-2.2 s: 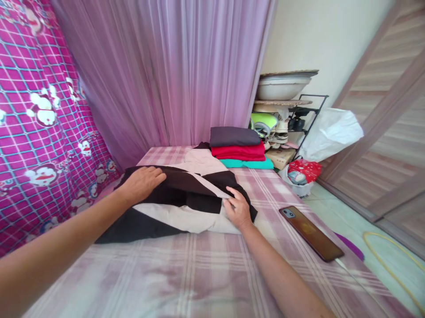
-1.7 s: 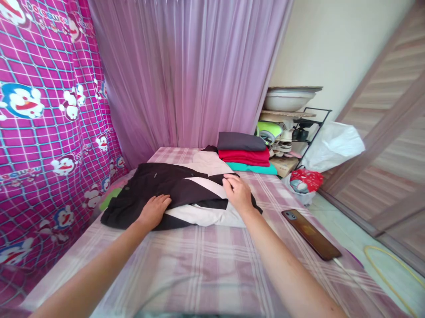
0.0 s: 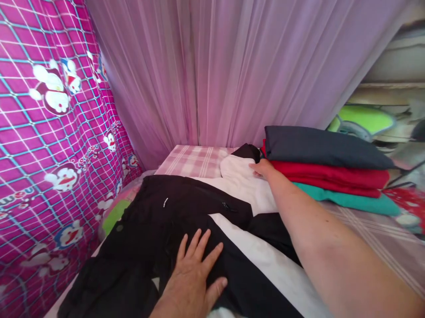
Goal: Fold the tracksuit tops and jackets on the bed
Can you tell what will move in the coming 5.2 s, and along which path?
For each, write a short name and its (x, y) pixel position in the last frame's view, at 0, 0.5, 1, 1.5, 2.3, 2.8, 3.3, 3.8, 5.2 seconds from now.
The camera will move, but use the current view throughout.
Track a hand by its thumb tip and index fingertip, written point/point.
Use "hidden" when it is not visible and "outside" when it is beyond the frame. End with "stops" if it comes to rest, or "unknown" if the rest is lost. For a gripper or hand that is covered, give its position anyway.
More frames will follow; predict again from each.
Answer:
black and white jacket: (203, 243) (219, 261) (219, 295) (217, 280) (236, 288) (236, 297) (225, 275) (226, 283) (221, 272)
left hand: (222, 284)/(225, 245) (222, 272)/(222, 241) (179, 229)/(180, 200) (188, 229)/(186, 213) (241, 236)/(228, 204) (153, 248)/(149, 230) (139, 226)/(136, 212) (204, 241)/(198, 215) unknown
right hand: (248, 166)/(249, 163) (292, 170)/(292, 167) outside/(344, 307) (336, 302)/(319, 278) outside/(319, 294) (330, 280)/(309, 257) (288, 223)/(284, 218) (240, 233)/(233, 205) (223, 251)/(222, 225)

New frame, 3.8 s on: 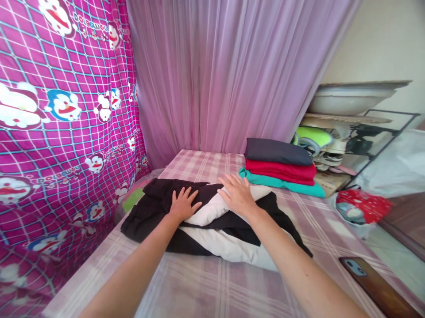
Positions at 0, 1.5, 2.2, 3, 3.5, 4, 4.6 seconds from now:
black and white jacket: (212, 221) (210, 220) (226, 216) (260, 223) (259, 229) (251, 229) (247, 232)
right hand: (221, 189)/(218, 178) (212, 206)/(213, 196) (230, 188)/(226, 178) (323, 186)/(306, 178) (255, 180)/(250, 173) (256, 192)/(254, 186) (255, 193)/(254, 186)

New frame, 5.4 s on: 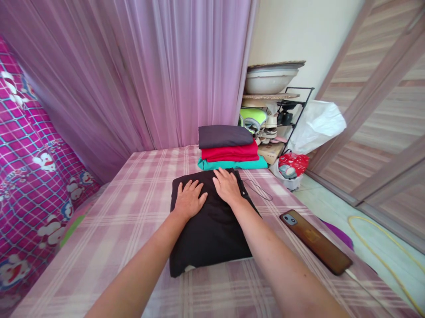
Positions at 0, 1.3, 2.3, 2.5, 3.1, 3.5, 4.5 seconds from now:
left hand: (206, 192)/(204, 184) (212, 229)/(210, 208) (209, 226)/(208, 207) unknown
right hand: (215, 179)/(214, 172) (229, 201)/(227, 191) (253, 221)/(245, 208) (253, 221)/(245, 208) (252, 221)/(244, 208) (245, 212)/(247, 212) (239, 214)/(244, 216)

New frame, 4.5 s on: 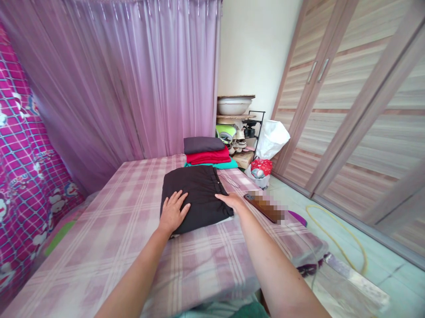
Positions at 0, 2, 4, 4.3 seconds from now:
black and white jacket: (195, 199) (298, 208) stops
left hand: (188, 205)/(188, 195) (166, 216)/(168, 214) stops
right hand: (215, 196)/(219, 199) (229, 186)/(228, 183) unknown

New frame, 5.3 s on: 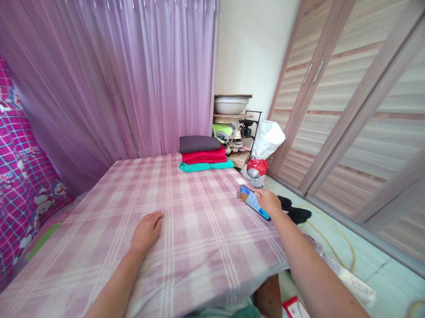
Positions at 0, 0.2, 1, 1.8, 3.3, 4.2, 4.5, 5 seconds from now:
dark grey jacket with mint trim: (199, 143) (199, 143) (199, 143) (199, 143) (192, 155) (175, 185) (157, 154) (138, 156)
left hand: (160, 219)/(163, 215) (160, 219)/(163, 215) (160, 219)/(163, 215) (160, 219)/(162, 215) (169, 163)/(166, 164) (166, 196)/(164, 199) (139, 127)/(138, 133) (154, 176)/(152, 177)
right hand: (255, 192)/(252, 192) (256, 192)/(253, 192) (249, 195)/(248, 195) (213, 189)/(210, 192) (216, 178)/(212, 181) (213, 179)/(212, 182) stops

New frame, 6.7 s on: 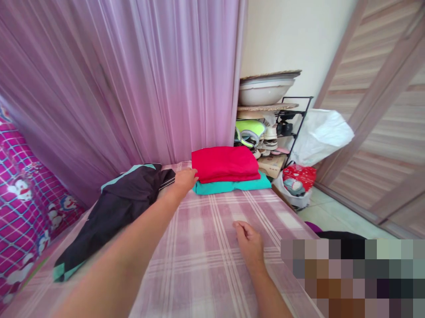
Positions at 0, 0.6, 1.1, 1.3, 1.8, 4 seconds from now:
red jacket with black and white panels: (224, 162) (219, 164) (186, 235) (187, 234) (180, 251) (130, 195)
left hand: (196, 177)/(195, 173) (194, 177)/(191, 177) (159, 224)/(161, 222) (168, 215)/(168, 215) (155, 254)/(154, 254) (199, 177)/(199, 174)
right hand: (236, 223)/(232, 225) (241, 221)/(236, 222) (249, 220)/(244, 219) (248, 219)/(243, 220) (251, 218)/(246, 219) (244, 220)/(238, 222)

